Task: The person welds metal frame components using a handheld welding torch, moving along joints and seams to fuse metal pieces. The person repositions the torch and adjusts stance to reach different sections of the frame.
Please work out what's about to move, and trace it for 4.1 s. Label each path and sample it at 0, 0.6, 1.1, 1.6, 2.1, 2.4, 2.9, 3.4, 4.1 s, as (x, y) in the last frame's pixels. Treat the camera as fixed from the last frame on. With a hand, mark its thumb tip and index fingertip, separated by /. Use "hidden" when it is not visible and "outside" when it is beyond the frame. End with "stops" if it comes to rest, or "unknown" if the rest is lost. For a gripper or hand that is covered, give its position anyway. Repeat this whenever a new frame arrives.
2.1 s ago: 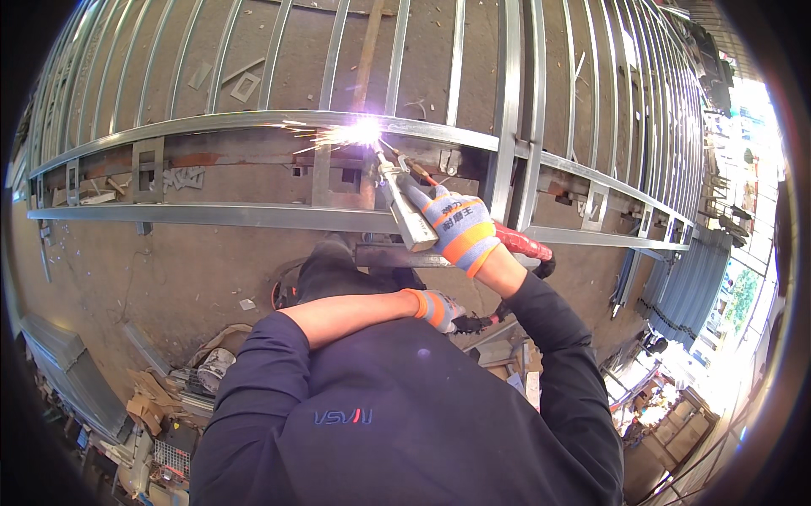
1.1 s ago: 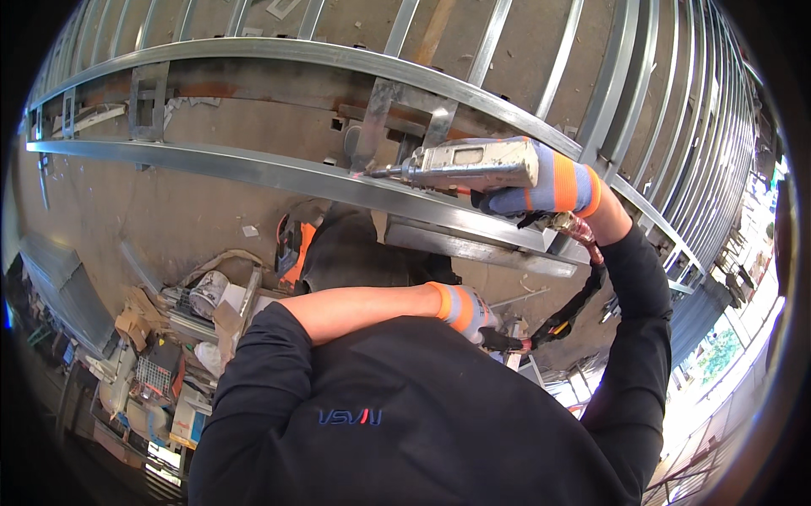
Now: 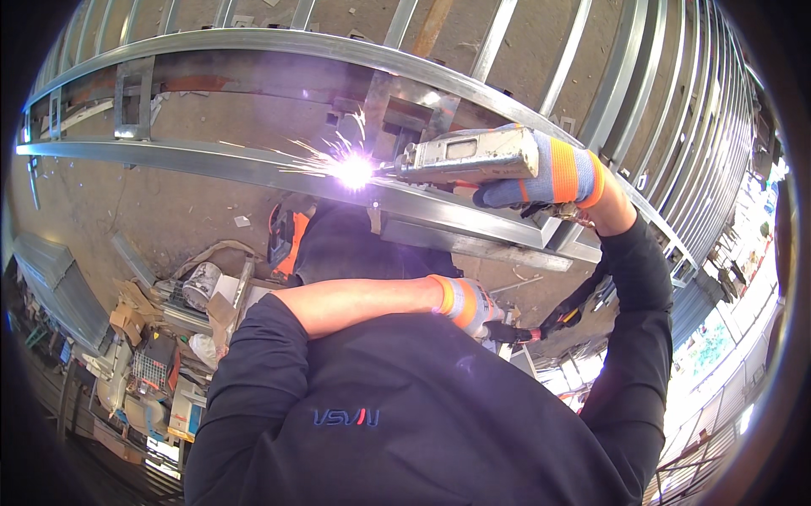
handheld laser welding torch: (469, 156) (474, 158) (515, 163) (520, 178) (519, 175) (522, 175) (524, 176) (597, 216) (624, 348)
red and black torch cable: (558, 320) (558, 320) (572, 318) (577, 324) (579, 324) (580, 323) (582, 321) (561, 329) (512, 352)
left hand: (479, 335)/(488, 318) (482, 335)/(490, 318) (502, 337)/(506, 324) (509, 341)/(512, 327) (510, 340)/(517, 325) (511, 340)/(514, 326) (516, 339)/(517, 324) (489, 335)/(498, 321) (492, 367)/(509, 341)
right hand: (484, 199)/(450, 154) (490, 202)/(454, 158) (531, 210)/(501, 171) (535, 223)/(504, 177) (535, 220)/(506, 188) (536, 222)/(512, 186) (535, 217)/(502, 185) (598, 256)/(597, 201) (604, 357)/(633, 336)

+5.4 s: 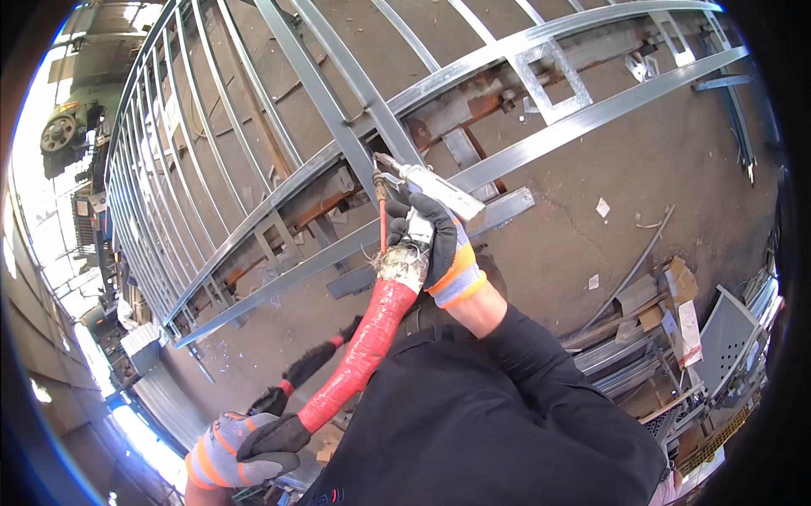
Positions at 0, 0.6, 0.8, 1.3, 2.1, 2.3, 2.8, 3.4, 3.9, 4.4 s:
red and black torch cable: (323, 405) (298, 373) (290, 372) (281, 373) (283, 381) (286, 381) (287, 390) (285, 400) (285, 407) (313, 389)
left hand: (291, 469)/(290, 437) (240, 449)/(240, 405) (235, 442)/(228, 406) (217, 446)/(196, 385) (218, 449)/(181, 386) (225, 469)/(192, 398) (238, 477)/(193, 407) (235, 487)/(192, 411) (230, 489)/(192, 415) (239, 499)/(209, 427)
right hand: (421, 200)/(400, 191) (413, 178)/(399, 174) (413, 177)/(399, 175) (410, 176)/(401, 174) (412, 178)/(404, 178) (413, 179)/(405, 178) (413, 178)/(403, 178) (414, 178)/(401, 179) (415, 181)/(400, 180) (412, 176)/(389, 170)

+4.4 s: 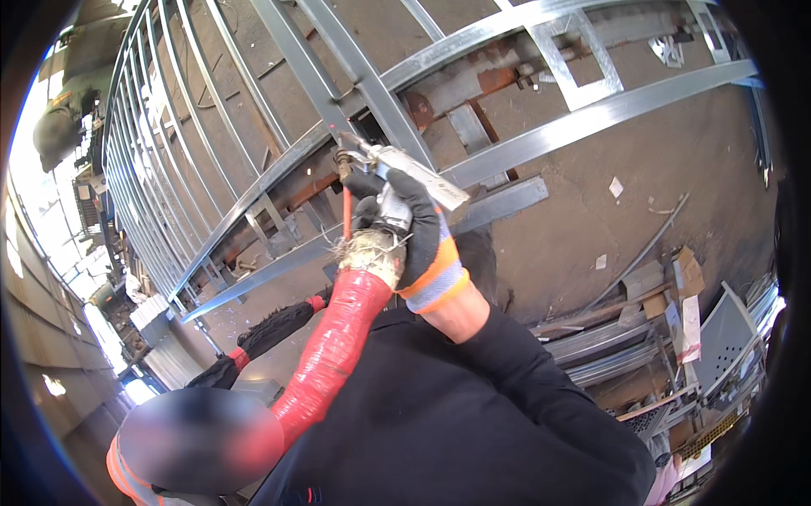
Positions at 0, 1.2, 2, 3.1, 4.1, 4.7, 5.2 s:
handheld laser welding torch: (411, 180) (146, 149) (319, 146) (329, 132) (328, 127) (325, 132) (324, 135)
left hand: outside/(204, 448) (647, 381)/(661, 325) (667, 450)/(683, 387) (673, 457)/(697, 371) (671, 465)/(703, 370) stops
right hand: (404, 170)/(377, 161) (161, 162)/(173, 138) (344, 153)/(336, 128) (355, 133)/(341, 117) (352, 127)/(338, 111) (350, 133)/(333, 117) (347, 135)/(337, 119)

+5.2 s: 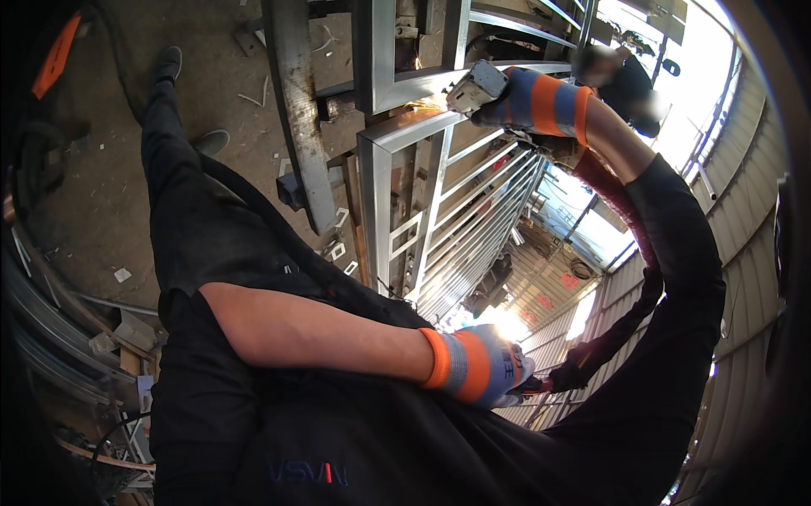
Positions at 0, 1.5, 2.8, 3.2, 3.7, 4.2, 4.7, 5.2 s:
handheld laser welding torch: (476, 89) (399, 335) (219, 326) (305, 346) (446, 66) (425, 69) (411, 53) (422, 58)
red and black torch cable: (606, 344) (353, 298) (166, 228) (219, 254) hidden hidden hidden hidden
left hand: (508, 400)/(504, 370) (286, 179)/(312, 177) (236, 149)/(263, 152) (239, 148)/(268, 152) (127, 157)/(151, 188) (146, 157)/(176, 183) unknown
right hand: (478, 123)/(473, 102) (407, 327)/(375, 313) (210, 321)/(207, 302) (282, 313)/(271, 288) (439, 45)/(452, 76) (419, 44)/(431, 70) (399, 35)/(419, 63) (404, 40)/(435, 79)

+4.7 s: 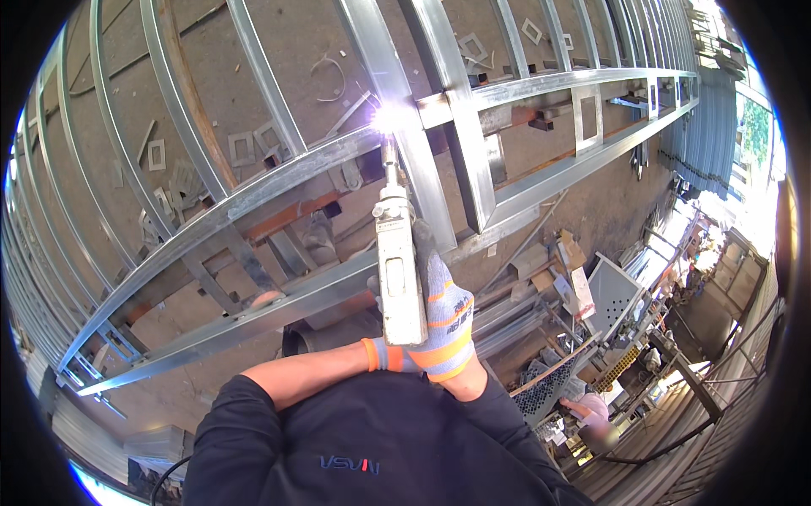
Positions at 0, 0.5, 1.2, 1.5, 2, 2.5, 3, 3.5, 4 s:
handheld laser welding torch: (398, 263) (402, 261) (403, 267) (403, 269) (404, 273) (401, 278) (540, 241) (544, 175) (553, 170)
red and black torch cable: hidden hidden hidden hidden hidden hidden (476, 337) (512, 308) (521, 304)
right hand: (393, 299)/(405, 255) (396, 297)/(419, 232) (386, 305)/(413, 245) (387, 308)/(413, 249) (385, 309)/(412, 250) (392, 317)/(416, 264) (509, 284)/(518, 243) (539, 213)/(528, 180) (553, 203)/(532, 176)

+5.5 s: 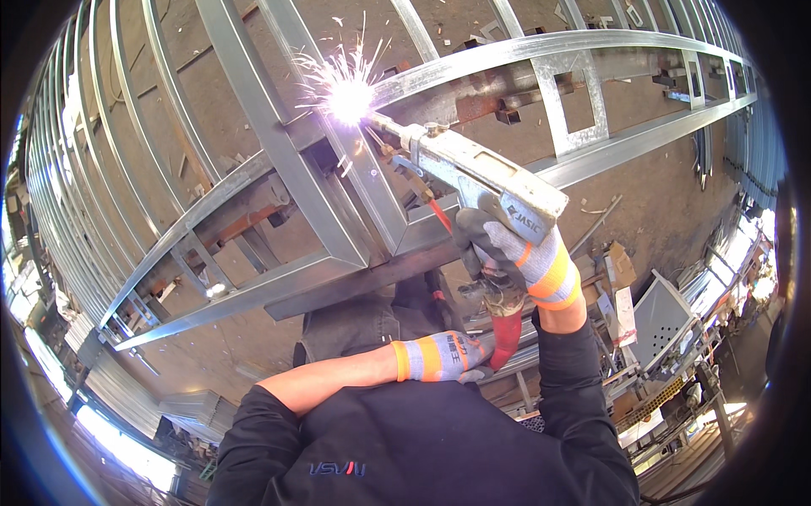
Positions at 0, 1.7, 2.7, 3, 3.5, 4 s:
handheld laser welding torch: (488, 181) (364, 243) (346, 252) (351, 257) (343, 267) (338, 274)
red and black torch cable: (504, 344) (433, 365) (428, 378) (426, 381) (425, 385) hidden
left hand: (476, 374)/(479, 357) (412, 388)/(412, 365) (398, 395)/(404, 376) (405, 400)/(405, 378) (404, 397)/(414, 382) (403, 400)/(422, 387)
right hand: (476, 223)/(465, 192) (354, 289)/(342, 229) (330, 298)/(327, 227) (331, 304)/(336, 223) (327, 314)/(340, 227) (320, 320)/(341, 243)

